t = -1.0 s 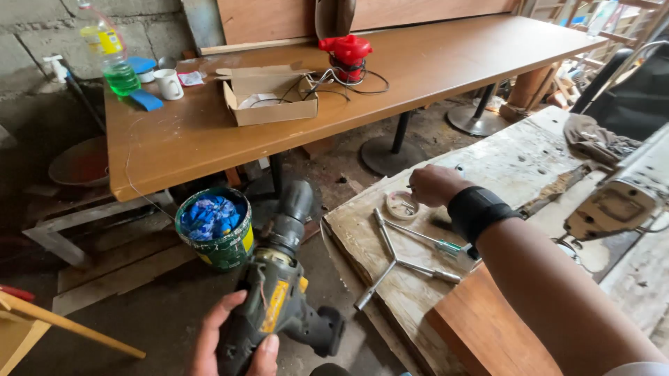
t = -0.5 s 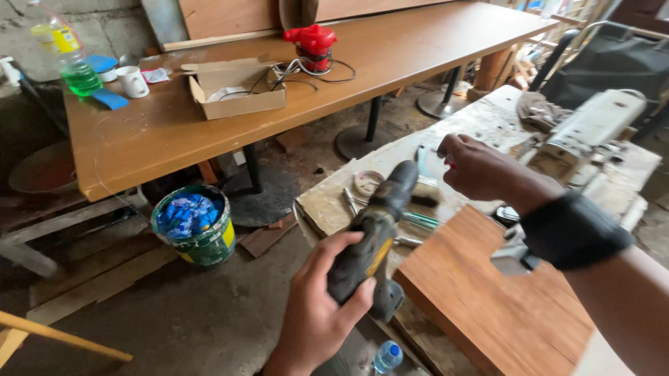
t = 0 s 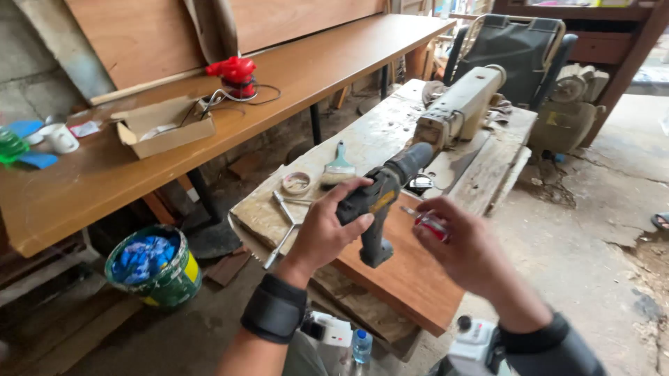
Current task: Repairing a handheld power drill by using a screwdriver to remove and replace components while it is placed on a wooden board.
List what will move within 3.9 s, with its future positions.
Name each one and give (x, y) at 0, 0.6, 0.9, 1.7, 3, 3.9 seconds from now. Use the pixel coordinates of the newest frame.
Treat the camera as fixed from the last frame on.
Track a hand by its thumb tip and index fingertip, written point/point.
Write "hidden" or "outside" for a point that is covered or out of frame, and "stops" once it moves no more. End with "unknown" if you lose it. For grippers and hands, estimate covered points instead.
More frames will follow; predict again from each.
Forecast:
black and yellow cordless drill: (378, 195) (402, 201) (432, 185) (415, 182) stops
small red-handled screwdriver: (430, 225) (413, 257) (418, 250) (414, 249) (403, 247) (418, 256)
left hand: (371, 220)/(370, 185) (381, 224)/(396, 171) (417, 208)/(424, 152) (417, 206)/(395, 165) (427, 202)/(409, 166) (429, 201)/(408, 164)
right hand: (416, 228)/(421, 212) (404, 257)/(412, 240) (405, 250)/(412, 238) (405, 249)/(406, 241) (408, 245)/(394, 248) (413, 259)/(408, 249)

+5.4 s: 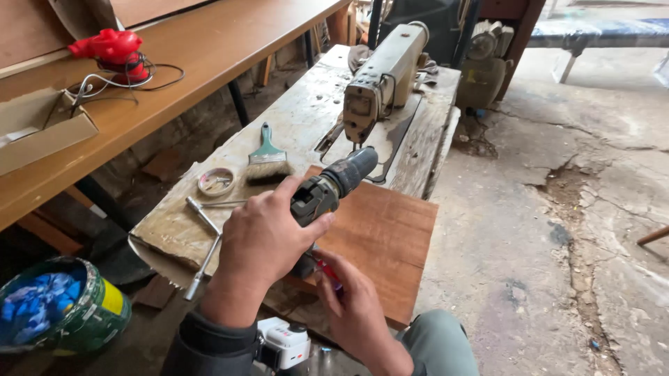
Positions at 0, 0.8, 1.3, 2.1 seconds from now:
small red-handled screwdriver: (327, 270) (326, 279) (311, 273) (335, 274)
right hand: (319, 275)/(317, 255) (313, 273)/(311, 261) (317, 266)/(310, 270) (332, 276)/(319, 271)

